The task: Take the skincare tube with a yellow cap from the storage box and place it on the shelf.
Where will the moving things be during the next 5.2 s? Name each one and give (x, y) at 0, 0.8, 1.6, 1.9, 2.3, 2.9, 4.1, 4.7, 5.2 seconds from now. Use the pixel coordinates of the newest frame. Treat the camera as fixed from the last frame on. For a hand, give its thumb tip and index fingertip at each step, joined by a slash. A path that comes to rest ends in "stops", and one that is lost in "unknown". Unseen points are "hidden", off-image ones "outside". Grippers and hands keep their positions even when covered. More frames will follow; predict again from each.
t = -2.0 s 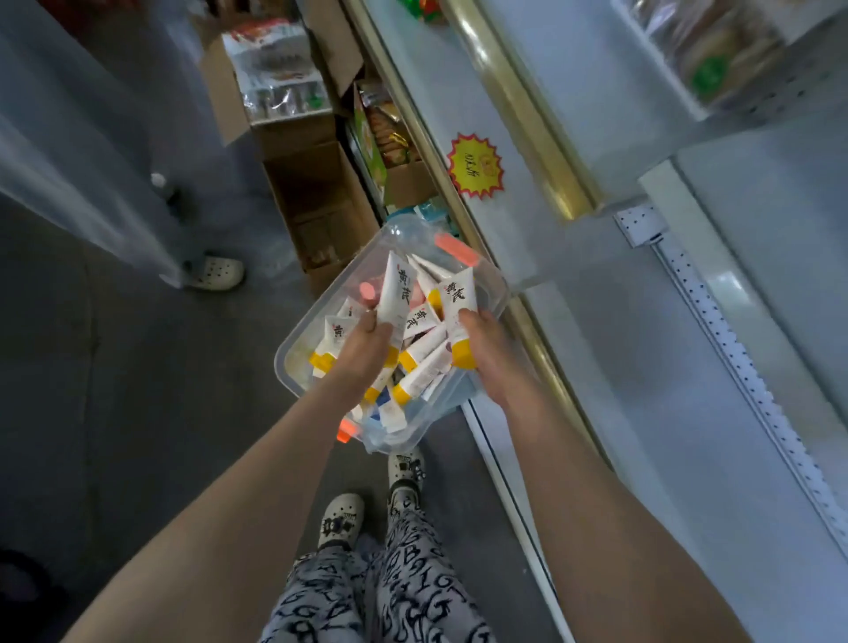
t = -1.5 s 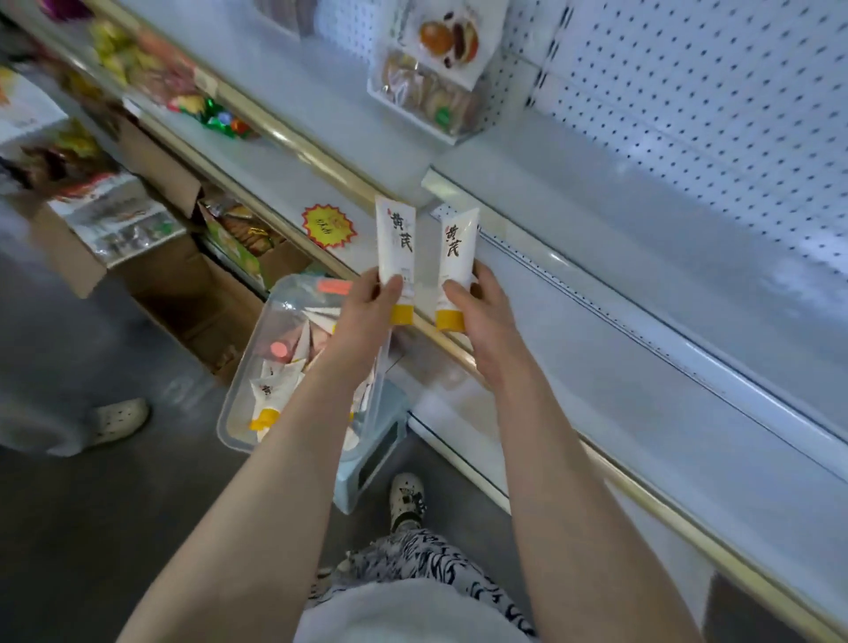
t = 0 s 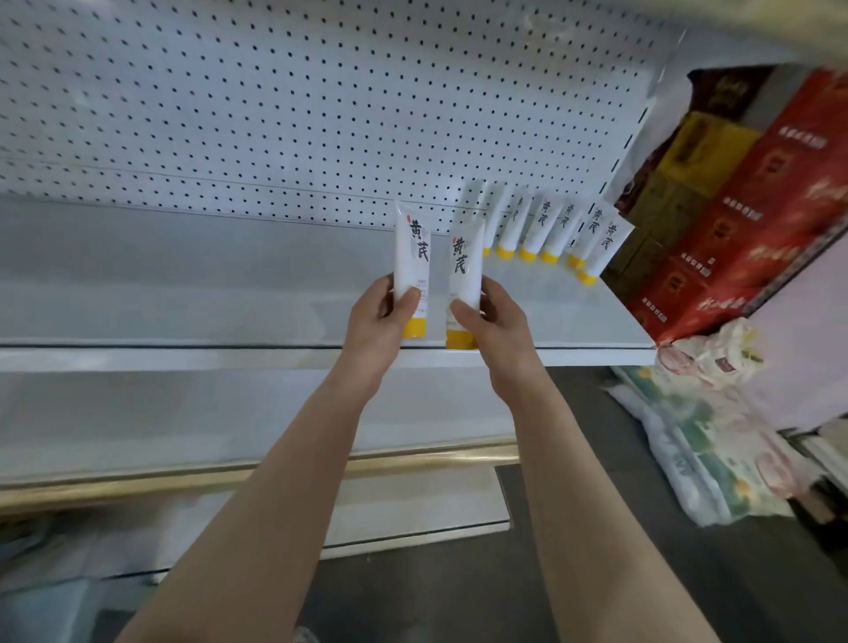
white tube with yellow cap: (412, 269) (479, 243) (540, 242) (543, 244) (544, 245) stops
white tube with yellow cap: (464, 281) (525, 254) (584, 241) stops
left hand: (413, 293)/(413, 280) (478, 259)/(478, 244) (544, 260)/(538, 240) (548, 262)/(539, 243) (554, 263)/(543, 243) (515, 266)/(508, 245) (163, 378)/(142, 349) outside outside
right hand: (454, 304)/(460, 276) (512, 268)/(518, 257) (570, 257)/(581, 249) (568, 259)/(579, 255) (567, 260)/(578, 257) (554, 271)/(569, 257) (232, 362)/(227, 331) outside outside

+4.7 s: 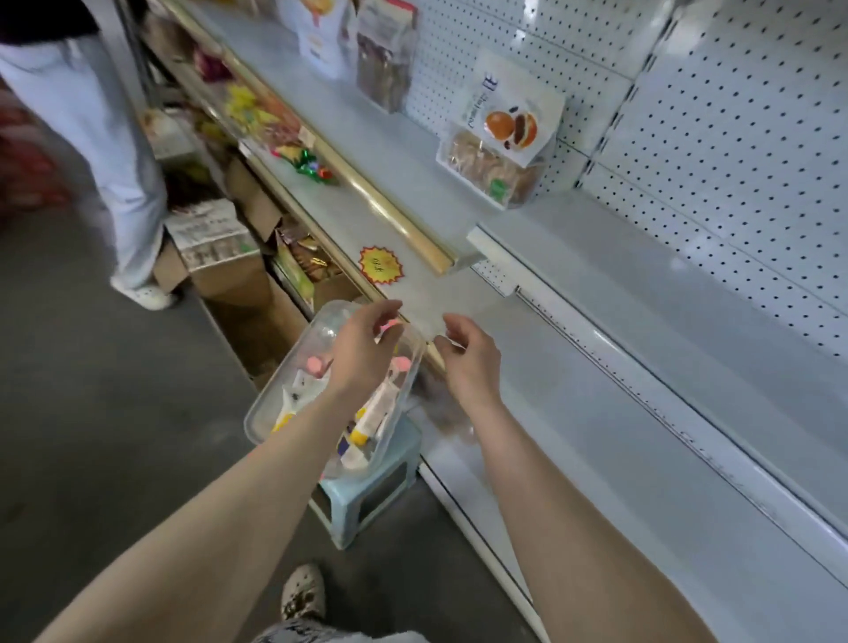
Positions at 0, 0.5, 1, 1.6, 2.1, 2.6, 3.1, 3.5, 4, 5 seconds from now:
white tube with yellow cap: hidden hidden (303, 381) (311, 387) (303, 387) (316, 354) (403, 346) (545, 367) (823, 499) outside
white tube with yellow cap: hidden (366, 388) (366, 388) (361, 379) (327, 373) (363, 346) (452, 348) (598, 384) outside outside
left hand: (395, 324)/(399, 304) (297, 347)/(299, 329) (299, 391)/(296, 374) (304, 403)/(302, 381) (302, 396)/(296, 384) (314, 362)/(310, 350) (402, 342)/(406, 340) (540, 370)/(553, 351) (833, 517)/outside outside
right hand: (440, 338)/(442, 317) (351, 364)/(359, 349) (358, 388)/(377, 368) (361, 381)/(378, 360) (321, 391)/(341, 378) (340, 363)/(365, 351) (431, 358)/(452, 355) (568, 389)/(595, 387) outside outside

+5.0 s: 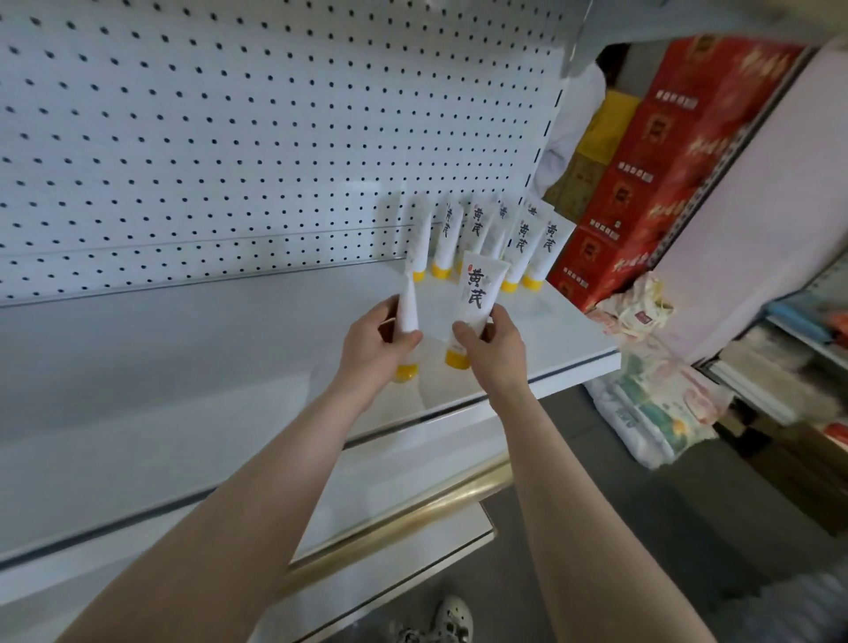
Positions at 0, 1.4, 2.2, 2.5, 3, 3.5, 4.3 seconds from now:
white tube with yellow cap: (407, 321) (430, 259) (428, 266) stops
white tube with yellow cap: (473, 305) (462, 257) stops
left hand: (418, 335)/(410, 299) (432, 291)/(412, 256) (336, 342)/(332, 309) (262, 398)/(249, 361) outside unknown
right hand: (459, 324)/(470, 312) (459, 286)/(479, 270) (377, 329)/(378, 316) (311, 374)/(306, 360) (62, 632)/(41, 618) outside outside

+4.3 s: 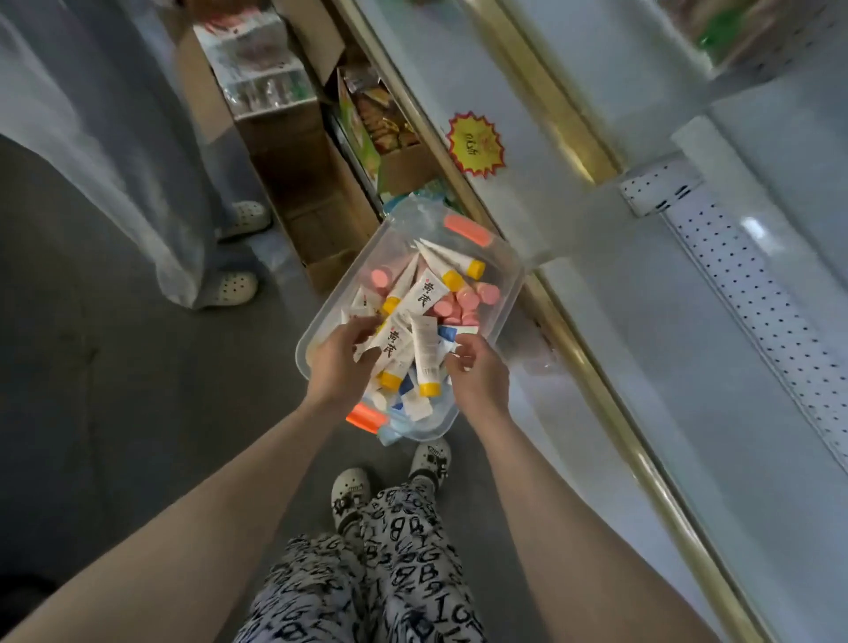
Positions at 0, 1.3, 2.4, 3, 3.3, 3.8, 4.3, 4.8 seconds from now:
white tube with yellow cap: (386, 342) (378, 336) outside outside outside outside outside outside
white tube with yellow cap: (425, 353) (428, 350) outside outside outside outside outside outside
left hand: (375, 354)/(380, 324) (381, 355)/(367, 336) outside outside outside outside outside outside
right hand: (449, 354)/(454, 341) (414, 356)/(430, 344) outside outside outside outside outside outside

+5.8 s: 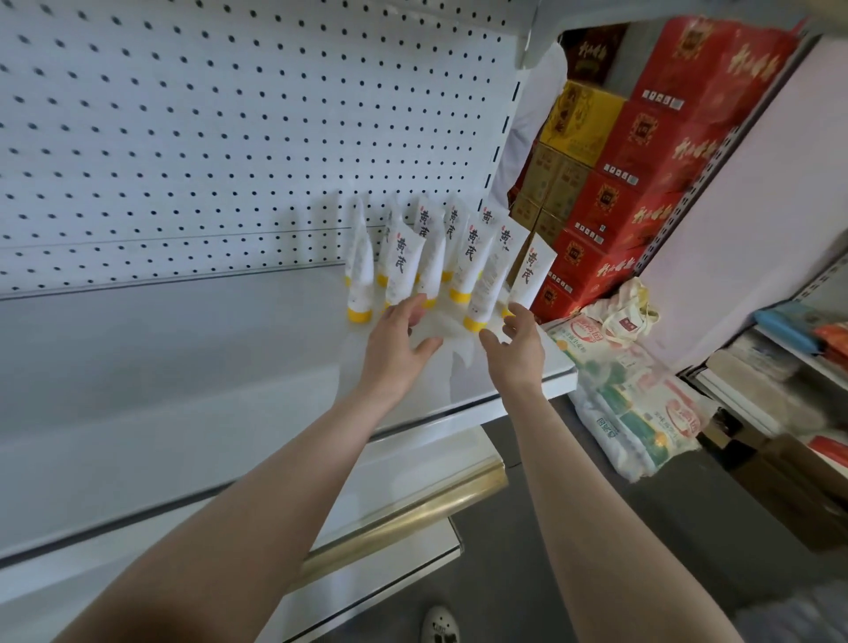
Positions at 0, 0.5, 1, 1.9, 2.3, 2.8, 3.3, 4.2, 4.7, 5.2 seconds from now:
left hand: (438, 341)/(423, 300) (266, 370)/(251, 327) outside unknown
right hand: (487, 329)/(512, 302) (310, 352)/(321, 311) (10, 551)/outside unknown

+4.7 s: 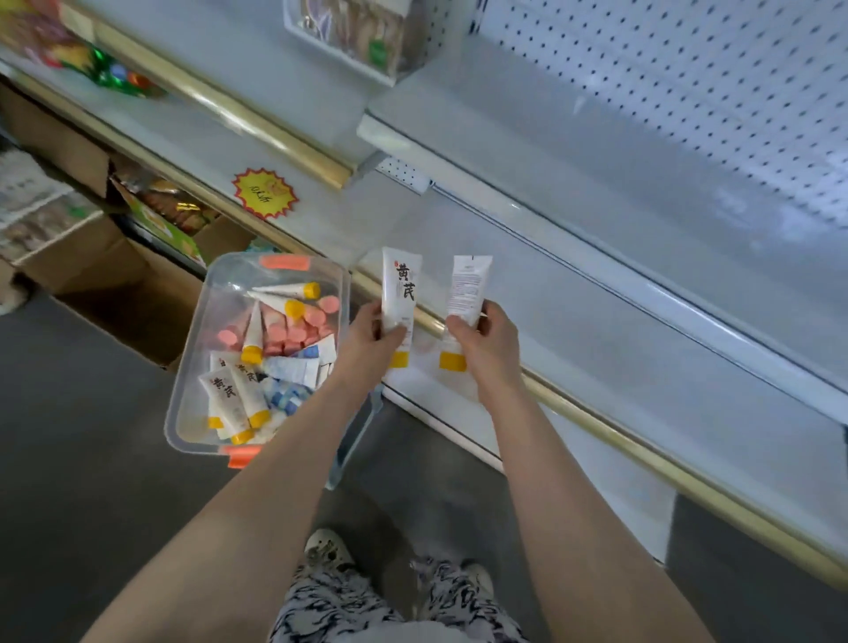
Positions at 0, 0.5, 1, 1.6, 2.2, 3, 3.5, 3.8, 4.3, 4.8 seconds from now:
white tube with yellow cap: (399, 302) (656, 312) outside outside outside outside outside outside outside hidden
white tube with yellow cap: (464, 308) (720, 337) outside outside outside outside outside outside outside hidden
left hand: (401, 329)/(394, 313) (652, 346)/(647, 312) outside outside outside outside outside outside outside (721, 309)/(719, 268)
right hand: (449, 321)/(461, 307) (704, 348)/(715, 324) outside outside outside outside outside outside outside (741, 309)/(743, 276)

